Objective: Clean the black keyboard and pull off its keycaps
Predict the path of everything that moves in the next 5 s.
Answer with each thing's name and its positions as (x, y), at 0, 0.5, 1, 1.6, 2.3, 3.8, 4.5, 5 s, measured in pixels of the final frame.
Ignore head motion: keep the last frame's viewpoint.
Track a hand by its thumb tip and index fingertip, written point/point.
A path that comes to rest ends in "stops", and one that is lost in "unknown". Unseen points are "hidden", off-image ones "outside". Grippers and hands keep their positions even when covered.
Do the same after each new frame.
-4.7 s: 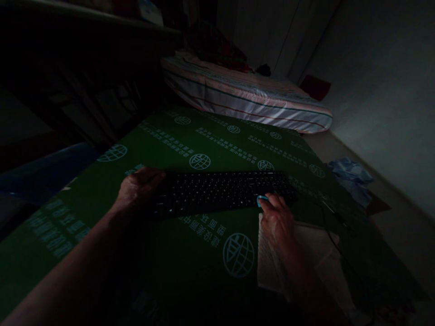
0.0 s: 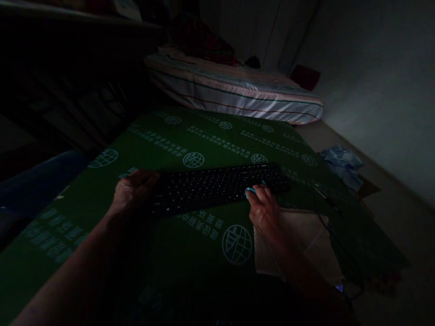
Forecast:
small blue cleaning cloth: (252, 190) (250, 191) (244, 193) (244, 195) (242, 195) (236, 196) (235, 197) (227, 199)
right hand: (253, 200)/(246, 193) (253, 202)/(244, 195) (248, 202)/(238, 198) (247, 204)/(237, 199) (245, 205)/(235, 199) (239, 206)/(228, 201) (239, 207)/(228, 200) (232, 208)/(222, 202)

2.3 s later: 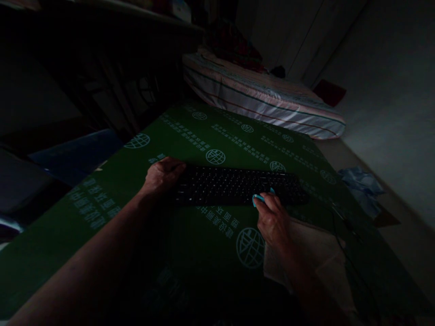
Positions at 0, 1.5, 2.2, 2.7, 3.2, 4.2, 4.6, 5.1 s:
small blue cleaning cloth: (260, 197) (254, 198) (254, 198) (246, 198) (244, 198) (210, 197) (241, 196) (218, 196)
right hand: (262, 208)/(252, 200) (257, 208)/(246, 200) (257, 208)/(246, 200) (250, 209)/(240, 200) (246, 210)/(236, 200) (209, 212)/(202, 201) (241, 212)/(235, 200) (216, 212)/(210, 201)

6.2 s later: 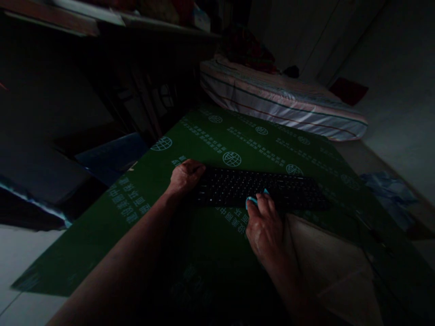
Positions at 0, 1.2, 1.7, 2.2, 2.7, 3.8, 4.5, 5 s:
small blue cleaning cloth: (254, 199) (228, 201) (224, 199) (218, 199) (215, 200) (206, 198) (201, 199) (220, 201)
right hand: (256, 214)/(248, 202) (228, 214)/(220, 204) (227, 214)/(217, 204) (220, 213)/(212, 203) (219, 212)/(210, 203) (208, 211)/(199, 204) (202, 214)/(194, 205) (223, 214)/(215, 204)

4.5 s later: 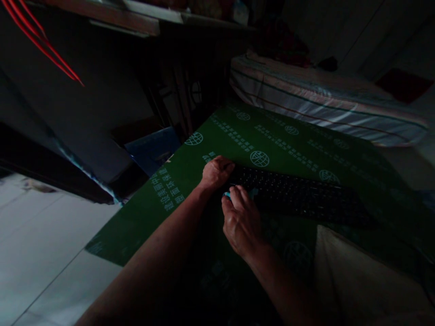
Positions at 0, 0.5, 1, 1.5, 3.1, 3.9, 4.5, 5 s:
small blue cleaning cloth: (231, 194) (250, 198) (253, 191) (253, 187) (270, 293) (246, 193) (239, 189) (231, 187)
right hand: (232, 208)/(224, 198) (252, 211)/(244, 200) (231, 205)/(223, 195) (231, 200)/(227, 198) (293, 278)/(280, 268) (248, 207)/(240, 198) (242, 205)/(235, 202) (229, 203)/(224, 199)

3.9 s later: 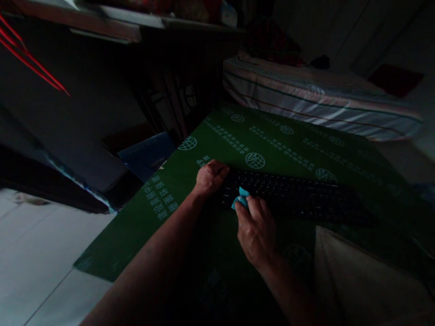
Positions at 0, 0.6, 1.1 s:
small blue cleaning cloth: (241, 198) (234, 194) (225, 193)
right hand: (243, 212)/(235, 203) (237, 211)/(230, 208) (223, 210)/(218, 206)

